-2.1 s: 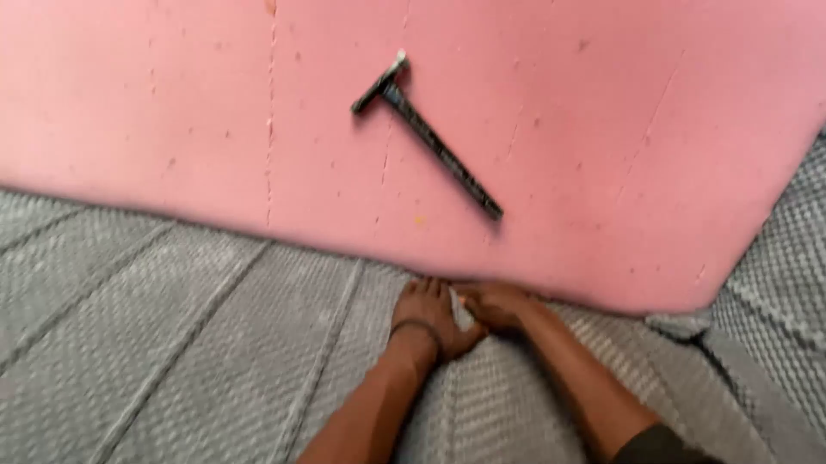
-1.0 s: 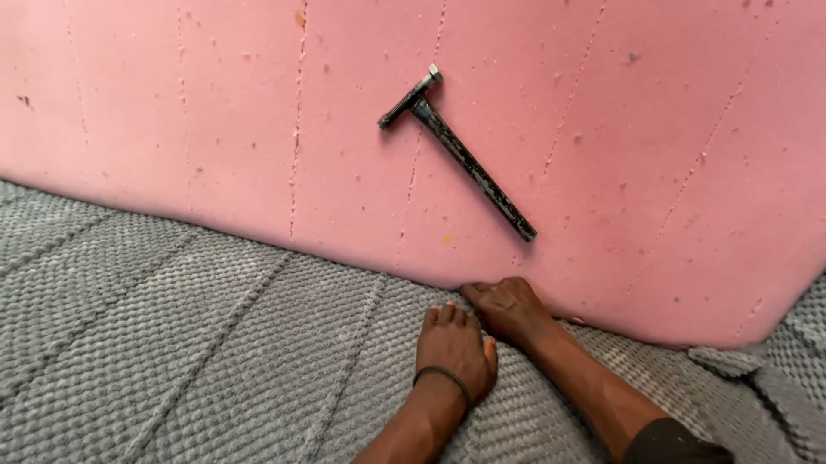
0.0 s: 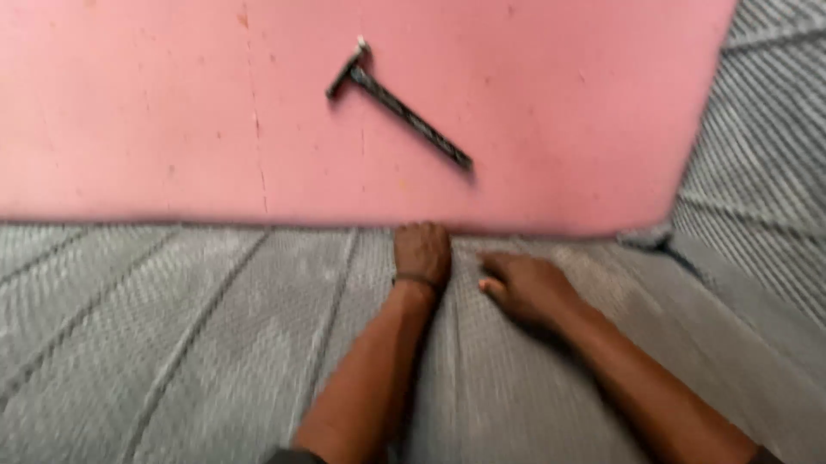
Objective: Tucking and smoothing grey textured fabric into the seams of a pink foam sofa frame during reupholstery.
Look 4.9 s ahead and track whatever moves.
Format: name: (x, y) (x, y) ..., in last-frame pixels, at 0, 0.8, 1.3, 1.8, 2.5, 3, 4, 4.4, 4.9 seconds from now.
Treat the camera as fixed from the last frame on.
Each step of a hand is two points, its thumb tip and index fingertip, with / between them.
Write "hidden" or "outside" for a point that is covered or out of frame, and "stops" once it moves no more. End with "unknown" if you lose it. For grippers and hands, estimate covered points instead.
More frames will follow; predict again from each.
grey textured upholstery fabric: (323, 348) outside outside outside (421, 432) (418, 409) (412, 373) (407, 340) (404, 333)
left hand: (443, 244)/(434, 236) outside outside outside outside/(587, 411) outside/(577, 384) (660, 368)/(559, 312) (634, 373)/(555, 307) (591, 313)/(530, 260)
right hand: (485, 279)/(479, 261) outside/(596, 442) outside outside outside/(565, 381) (561, 341)/(591, 347) (514, 262)/(557, 273) (519, 247)/(529, 263) (523, 246)/(534, 258)

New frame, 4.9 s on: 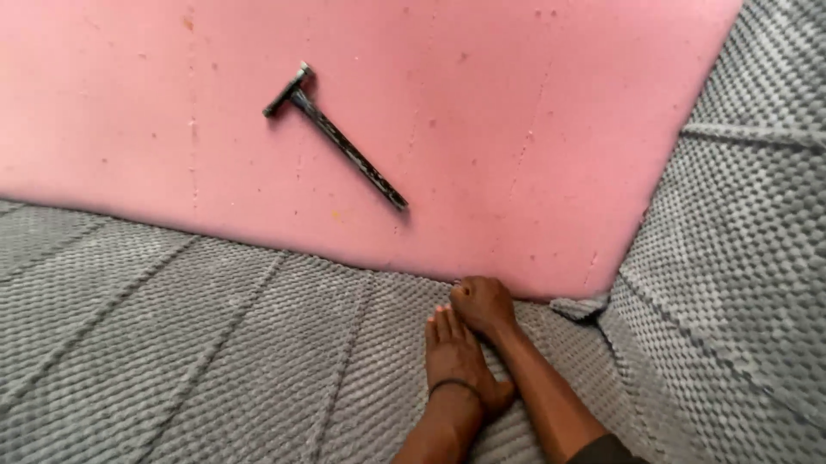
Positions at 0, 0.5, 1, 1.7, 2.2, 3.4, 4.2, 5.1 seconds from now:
grey textured upholstery fabric: (316, 367) (316, 375) (315, 452) outside outside outside outside (311, 394)
left hand: (505, 378)/(459, 312) (485, 321)/(473, 304) (473, 371)/(454, 357) outside outside outside outside/(569, 430) outside/(550, 386)
right hand: (460, 293)/(470, 306) (519, 306)/(514, 299) outside outside outside outside outside/(569, 439) (557, 335)/(555, 343)

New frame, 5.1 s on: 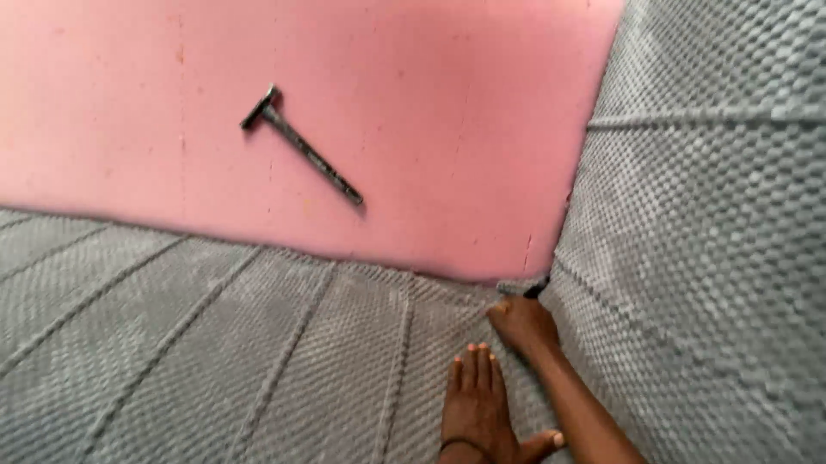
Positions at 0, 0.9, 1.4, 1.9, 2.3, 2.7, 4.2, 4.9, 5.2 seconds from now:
grey textured upholstery fabric: (277, 361) (299, 336) (307, 331) (308, 325) (309, 326) (303, 332) (305, 334) (299, 328) (294, 333)
left hand: (561, 439)/(491, 355) (534, 352)/(489, 302) (525, 330)/(489, 297) (531, 334)/(491, 304) (530, 336)/(488, 297) (522, 329)/(495, 295) (504, 297)/(505, 280) (501, 313)/(479, 312) (499, 297)/(483, 297)
right hand: (498, 311)/(501, 322) (492, 282)/(499, 295) (515, 307)/(532, 293) (530, 313)/(531, 304) (512, 281)/(517, 256) (505, 294)/(509, 293) (509, 315)/(512, 325) (498, 298)/(503, 302) (498, 294)/(506, 299)

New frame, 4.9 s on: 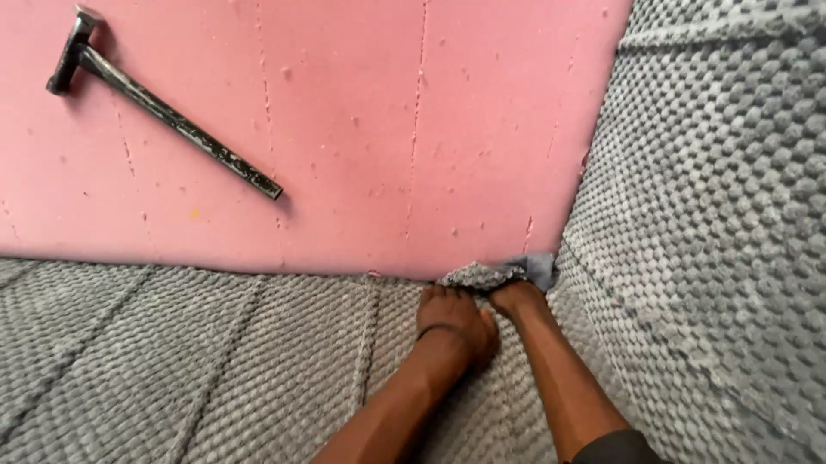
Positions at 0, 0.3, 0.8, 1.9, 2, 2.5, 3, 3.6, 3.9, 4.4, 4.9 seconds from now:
grey textured upholstery fabric: (232, 367) (230, 369) (251, 354) (224, 368) (222, 374) (228, 381) (168, 411) (156, 414) (165, 405) outside outside
left hand: (490, 314)/(462, 308) (485, 286)/(465, 282) (479, 264)/(463, 263) (467, 285)/(455, 283) (473, 280)/(460, 282) (471, 294)/(469, 286) (403, 328)/(402, 318) (377, 323)/(392, 310) (387, 315)/(395, 299) outside/(212, 456) outside
right hand: (483, 286)/(489, 285) (483, 279)/(492, 279) (492, 304)/(466, 270) (454, 268)/(471, 274) (466, 281)/(475, 290) (474, 275)/(459, 255) (473, 273)/(495, 263) (413, 258)/(427, 248) (419, 264)/(441, 254) outside/(346, 422) outside

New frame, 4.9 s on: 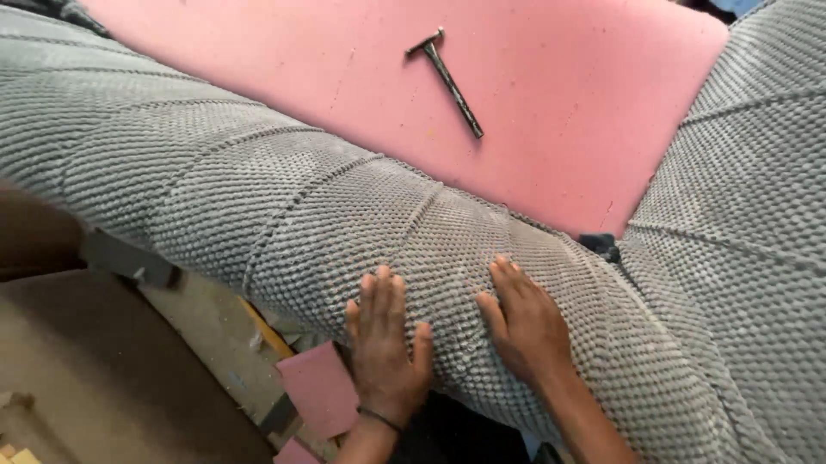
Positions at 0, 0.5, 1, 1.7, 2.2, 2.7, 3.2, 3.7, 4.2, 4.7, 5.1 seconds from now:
grey textured upholstery fabric: (381, 258) (359, 273) (346, 265) (374, 257) (376, 261) (382, 267) (331, 260) (394, 264) (450, 272) (446, 267) (447, 260)
left hand: (424, 323)/(397, 279) (446, 365)/(443, 324) (363, 256)/(338, 220) (355, 255)/(339, 221) (353, 250)/(340, 220) (190, 210)/(154, 180) (281, 233)/(256, 203) (524, 373)/(524, 324) (632, 459)/(664, 413) (638, 395)/(655, 348) outside/(684, 357)
right hand: (481, 298)/(491, 264) (473, 417)/(478, 372) (377, 339)/(389, 269) (367, 327)/(373, 224) (352, 315)/(370, 218) (341, 307)/(375, 219) (351, 261)/(365, 216) (589, 373)/(628, 347) outside/(674, 427) (647, 396)/(665, 352) (710, 384)/(727, 365)

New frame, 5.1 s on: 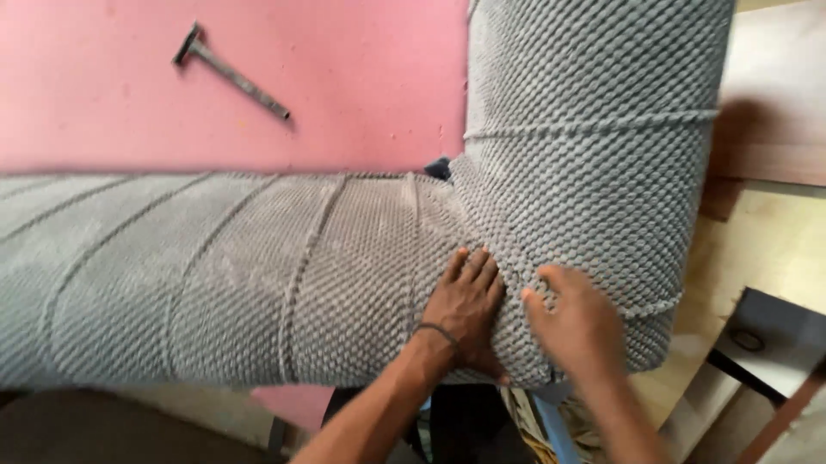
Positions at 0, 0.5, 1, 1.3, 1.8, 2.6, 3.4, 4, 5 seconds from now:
grey textured upholstery fabric: (226, 284) (213, 263) (219, 248) (224, 241) (238, 221) (263, 198) (258, 206) (247, 246) (256, 235)
left hand: (502, 389)/(499, 279) (480, 381)/(438, 275) (477, 357)/(474, 248) (479, 285)/(470, 278) (477, 241)/(469, 252) (457, 196)/(465, 179) (437, 136)/(431, 126) (444, 210)/(443, 218) (431, 205)/(428, 197)
right hand: (525, 295)/(539, 270) (481, 258)/(529, 249) (490, 251)/(512, 263) (488, 258)/(507, 268) (431, 287)/(452, 259) (433, 216)/(432, 197) (428, 187)/(448, 197) (439, 195)/(441, 214) (416, 161)/(440, 184)

